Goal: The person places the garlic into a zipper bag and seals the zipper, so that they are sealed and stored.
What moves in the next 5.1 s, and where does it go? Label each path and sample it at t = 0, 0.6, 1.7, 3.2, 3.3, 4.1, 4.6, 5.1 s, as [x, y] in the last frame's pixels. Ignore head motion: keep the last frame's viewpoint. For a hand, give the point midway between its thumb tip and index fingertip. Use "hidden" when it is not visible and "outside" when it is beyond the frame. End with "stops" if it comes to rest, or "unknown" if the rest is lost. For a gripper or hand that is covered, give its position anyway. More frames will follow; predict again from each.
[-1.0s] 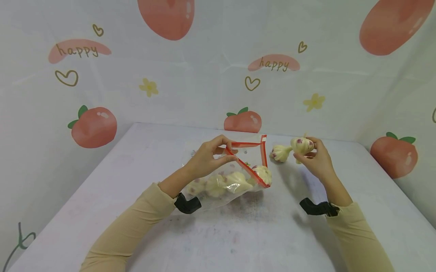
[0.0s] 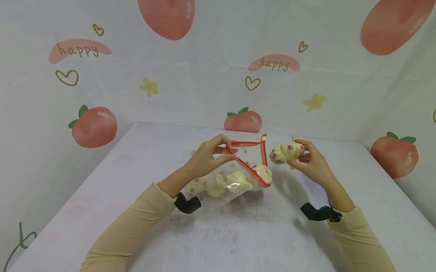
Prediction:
white garlic bulb: [292, 151] [287, 156] [281, 164] [273, 171] [272, 171] [257, 163] [248, 166] [245, 166]
right hand: [291, 152] [285, 157] [279, 168] [274, 174] [273, 173] [257, 165] [253, 165] [251, 165]

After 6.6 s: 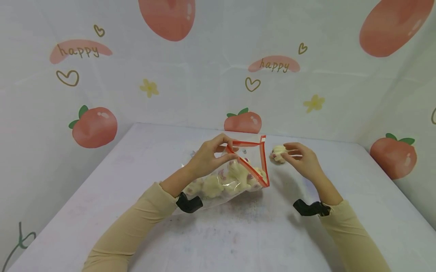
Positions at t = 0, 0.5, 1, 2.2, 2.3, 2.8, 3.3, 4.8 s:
white garlic bulb: [279, 154] [279, 154] [279, 154] [280, 154] [280, 154] [281, 153] [285, 150] [290, 146]

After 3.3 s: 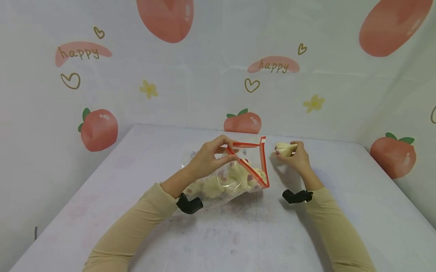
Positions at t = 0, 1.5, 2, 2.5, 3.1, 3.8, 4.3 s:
white garlic bulb: [285, 150] [289, 146] [291, 147] [292, 147] [286, 153] [276, 159] [270, 163]
right hand: [285, 150] [290, 147] [292, 147] [293, 149] [287, 155] [277, 163] [271, 167]

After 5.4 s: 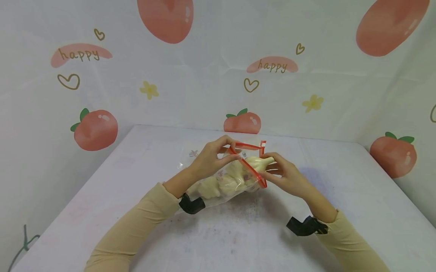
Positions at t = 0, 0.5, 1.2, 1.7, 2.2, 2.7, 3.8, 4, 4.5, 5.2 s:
clear zipper bag with red seal: [225, 176] [227, 177] [228, 178] [228, 179] [229, 180] [222, 171] [226, 164] stops
left hand: [236, 156] [237, 156] [237, 155] [238, 157] [240, 159] [268, 197] [241, 186] [235, 179] [220, 189] [211, 199]
right hand: [259, 168] [253, 168] [261, 165] [267, 153] [261, 154] [262, 154] [271, 156] [271, 157] [274, 162] [276, 169]

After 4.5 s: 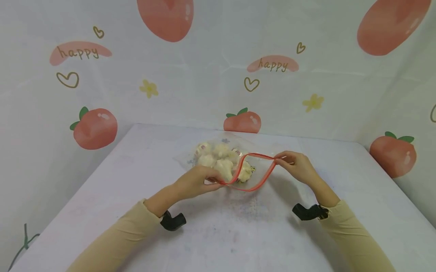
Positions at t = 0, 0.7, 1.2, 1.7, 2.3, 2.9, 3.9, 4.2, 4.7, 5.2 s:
left hand: [220, 189] [211, 198] [208, 204] [212, 204] [223, 199] [254, 159] [270, 146] [271, 149] [269, 153] [265, 155]
right hand: [274, 161] [276, 168] [275, 170] [273, 165] [272, 166] [275, 158] [272, 156] [271, 155] [268, 155] [266, 157]

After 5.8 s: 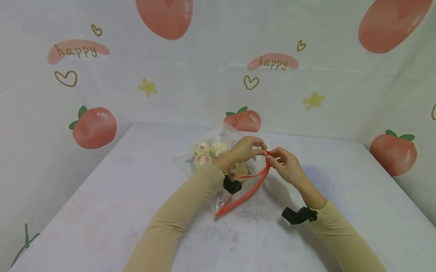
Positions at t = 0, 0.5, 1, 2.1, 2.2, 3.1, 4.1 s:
left hand: [264, 154] [264, 152] [264, 150] [262, 148] [262, 147] [259, 144] [254, 139]
right hand: [266, 158] [266, 160] [266, 162] [265, 169] [264, 170] [261, 174] [255, 182]

